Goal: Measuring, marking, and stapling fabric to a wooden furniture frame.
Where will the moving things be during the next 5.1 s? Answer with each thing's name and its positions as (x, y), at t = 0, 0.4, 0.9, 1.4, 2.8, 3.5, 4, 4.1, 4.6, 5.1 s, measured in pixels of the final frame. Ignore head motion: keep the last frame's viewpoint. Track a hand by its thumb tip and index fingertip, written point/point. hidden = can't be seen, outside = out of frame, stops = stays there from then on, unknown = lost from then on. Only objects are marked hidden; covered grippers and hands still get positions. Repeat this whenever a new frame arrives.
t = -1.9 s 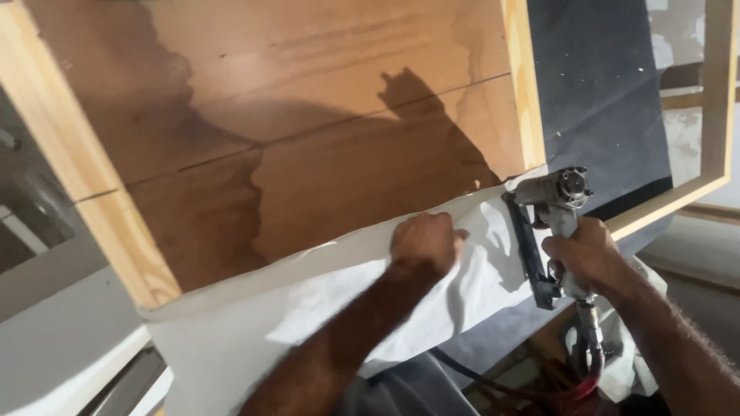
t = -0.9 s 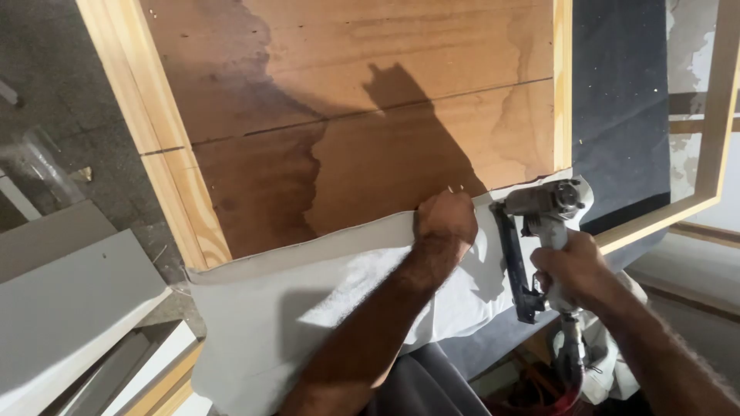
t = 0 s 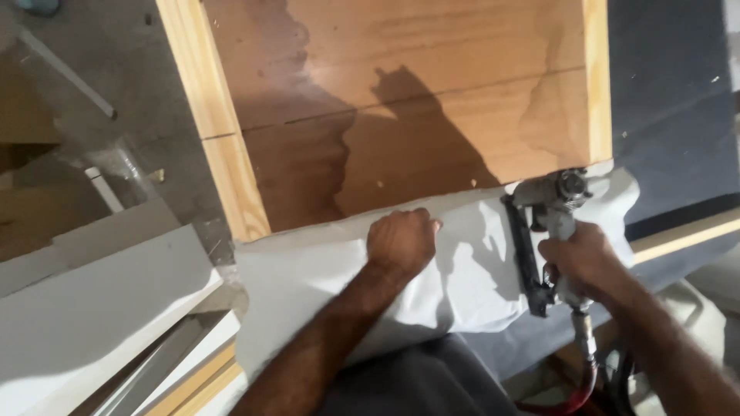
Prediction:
pneumatic staple gun: (555, 229) (545, 226) (526, 236) (481, 251) (433, 259) (381, 273) (396, 281) (395, 276) (400, 285) (386, 290)
white upholstery fabric: (428, 275) (417, 270) (410, 277) (412, 281) (372, 285) (371, 288) (353, 298) (345, 288) (307, 280) (298, 279)
left hand: (432, 223)/(419, 233) (418, 218)/(406, 230) (406, 230)/(407, 238) (403, 234)/(410, 230) (326, 248)/(336, 261) (325, 253)/(323, 265) (273, 267)/(231, 285) (267, 266)/(239, 286) (264, 278)/(208, 271) (252, 273)/(212, 274)
right hand: (548, 254)/(541, 256) (539, 254)/(536, 257) (513, 258)/(511, 251) (472, 270)/(473, 275) (422, 283)/(421, 276) (369, 299)/(375, 301) (390, 298)/(391, 304) (388, 298)/(391, 305) (385, 302)/(390, 312) (373, 314)/(375, 319)

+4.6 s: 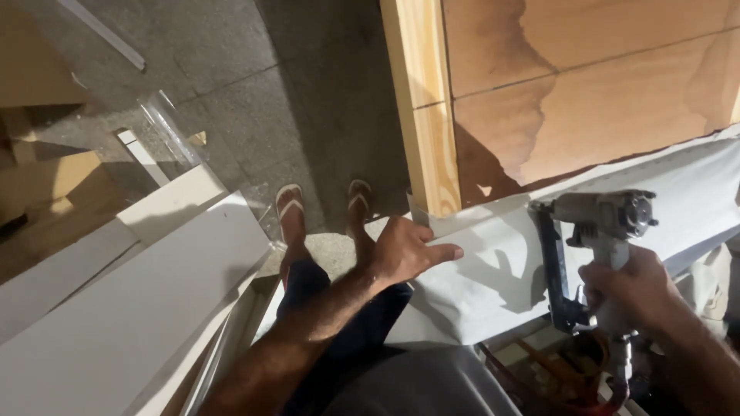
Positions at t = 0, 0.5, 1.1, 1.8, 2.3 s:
pneumatic staple gun: (601, 252) (591, 257) (546, 274) (509, 296) (505, 298)
white upholstery fabric: (534, 254) (534, 260) (546, 208) (585, 224) (580, 219)
left hand: (461, 251)/(407, 247) (446, 247)/(403, 249) (439, 251)/(399, 254) stops
right hand: (583, 269)/(589, 277) (576, 280)/(580, 285) (533, 299)/(535, 305) (494, 323)/(484, 302) (484, 322)/(489, 321)

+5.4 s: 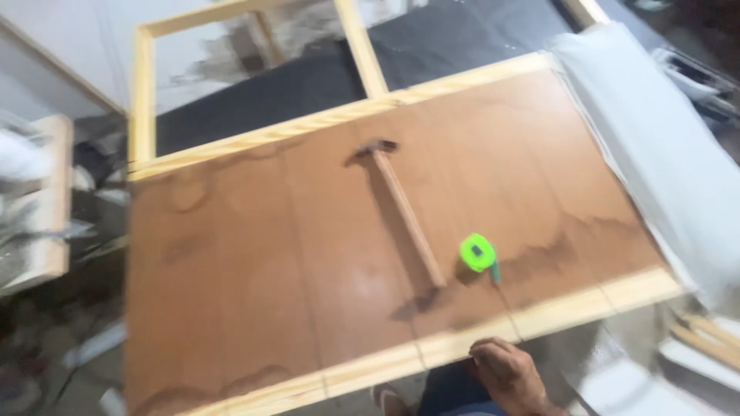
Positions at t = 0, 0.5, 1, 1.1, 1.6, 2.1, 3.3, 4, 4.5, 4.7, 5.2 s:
white upholstery fabric: (659, 156) (659, 156) (659, 156) (659, 156) (659, 156) (660, 169) (650, 149) (639, 133) (636, 130) (634, 134) (623, 120)
right hand: (477, 358)/(472, 357) outside (713, 337)/(706, 333) (701, 332)/(695, 324) (698, 334)/(698, 334) outside (726, 198)/(726, 219) (657, 42)/(662, 64) (648, 28)/(645, 36) (654, 45)/(658, 41) (651, 55)/(656, 48)

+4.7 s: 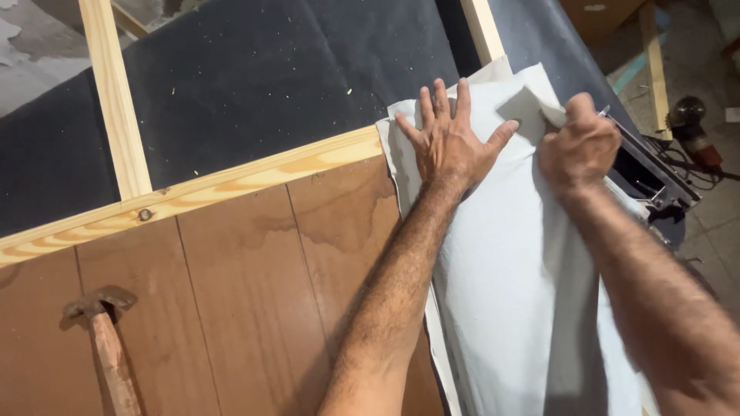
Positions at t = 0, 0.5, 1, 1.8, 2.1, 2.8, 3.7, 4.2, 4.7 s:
white upholstery fabric: (515, 260) (509, 241) (612, 324) (633, 376) outside (605, 399) outside outside outside
left hand: (515, 121)/(461, 79) (587, 302)/(557, 215) (618, 297)/(592, 209) outside outside outside/(531, 397) outside outside outside
right hand: (562, 124)/(565, 122) (560, 133)/(568, 126) (610, 338)/(613, 347) (615, 326)/(601, 340) outside outside outside outside outside

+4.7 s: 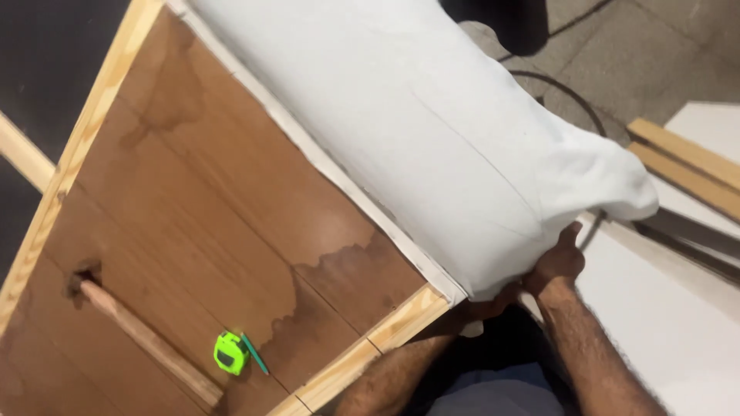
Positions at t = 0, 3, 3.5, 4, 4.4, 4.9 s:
light blue foam strip: hidden hidden hidden outside (221, 405) (272, 254)
left hand: (507, 278)/(524, 276) outside unknown

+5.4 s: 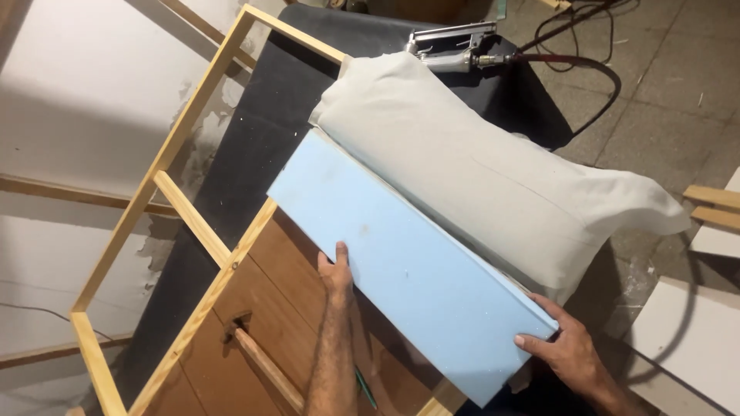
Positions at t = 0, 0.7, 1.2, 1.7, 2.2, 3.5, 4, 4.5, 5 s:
light blue foam strip: (405, 263) (377, 300) (380, 288) (364, 283) (374, 278) (333, 269) stops
green tape measure: (351, 388) (351, 388) (351, 388) (351, 388) (348, 376) (308, 172) (300, 153) (300, 153) (315, 356)
left hand: (339, 242)/(334, 248) (312, 284)/(299, 291) (315, 279)/(306, 286) (324, 314)/(317, 304) (366, 374)/(356, 361) (317, 163)/(321, 161) (303, 144)/(311, 144) (303, 143)/(308, 147) (289, 348)/(298, 349)
right hand: (518, 340)/(526, 298) (483, 360)/(490, 319) (481, 354)/(490, 314) (469, 354)/(489, 316) (472, 353)/(488, 314) (370, 82)/(371, 78) (368, 64)/(372, 55) (361, 59)/(367, 58) (397, 113)/(398, 101)

